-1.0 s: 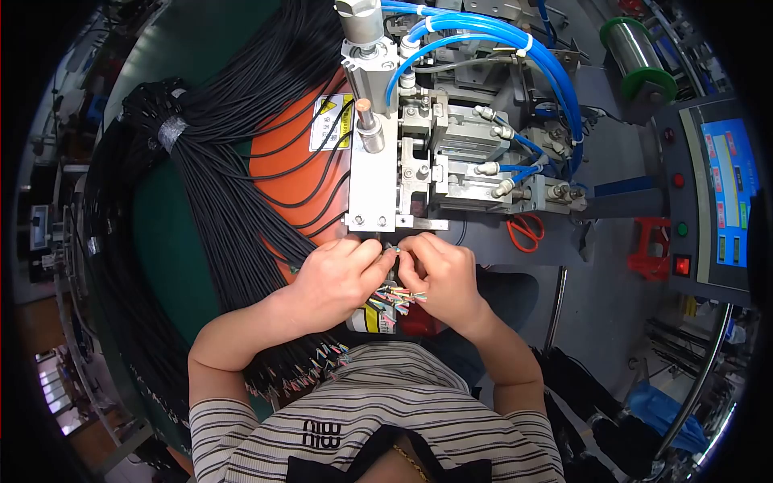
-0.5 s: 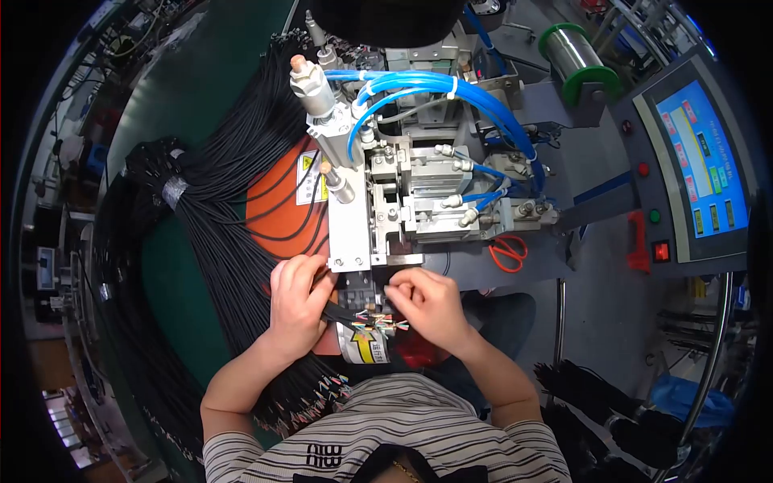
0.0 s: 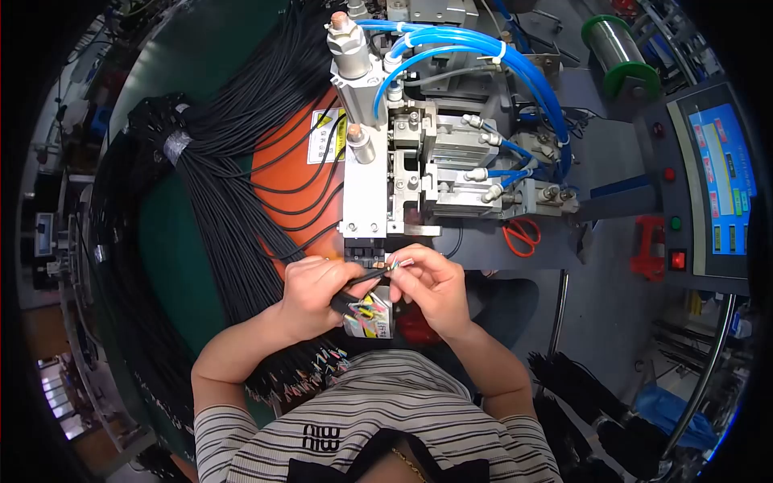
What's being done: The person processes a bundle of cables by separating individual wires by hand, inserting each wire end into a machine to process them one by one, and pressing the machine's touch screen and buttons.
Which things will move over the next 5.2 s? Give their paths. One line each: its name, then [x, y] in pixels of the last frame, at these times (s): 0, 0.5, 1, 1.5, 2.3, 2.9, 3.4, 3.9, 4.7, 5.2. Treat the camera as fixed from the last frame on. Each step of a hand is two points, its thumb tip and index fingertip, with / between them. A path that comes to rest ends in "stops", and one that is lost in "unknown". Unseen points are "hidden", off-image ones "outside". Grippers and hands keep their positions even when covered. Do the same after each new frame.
bunch of black cables with colored wire ends: [353, 307] [367, 299] [362, 305] [360, 307] [369, 307] [370, 302] [371, 298] [376, 308] [358, 293] [361, 299]
single black cable: [374, 274] [386, 267] [386, 265] [384, 268] [382, 271] [383, 259] [387, 257] [384, 256] hidden hidden
left hand: [370, 289]/[364, 272] [368, 289]/[381, 263] [377, 292]/[380, 267] [375, 290]/[376, 273] [371, 295]/[373, 282] [358, 289]/[375, 255] [358, 288]/[379, 254] [363, 291]/[382, 260] [335, 267]/[343, 246] [372, 278]/[368, 268]
right hand: [393, 279]/[386, 261] [396, 271]/[388, 262] [395, 290]/[385, 250] [397, 273]/[381, 265] [392, 274]/[390, 269] [395, 263]/[400, 263] [394, 262]/[399, 260] [396, 264]/[399, 257] [403, 267]/[405, 252] [394, 271]/[386, 257]

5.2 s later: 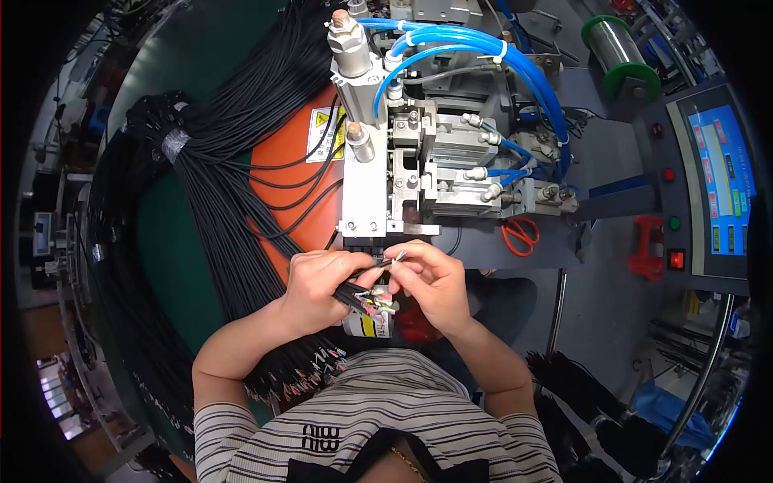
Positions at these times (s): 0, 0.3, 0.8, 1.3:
bunch of black cables with colored wire ends: [360, 298] [346, 289] [373, 302] [351, 294]
left hand: [372, 277]/[367, 267] [363, 287]/[374, 267] [361, 293]/[370, 274] [362, 296]/[363, 286]

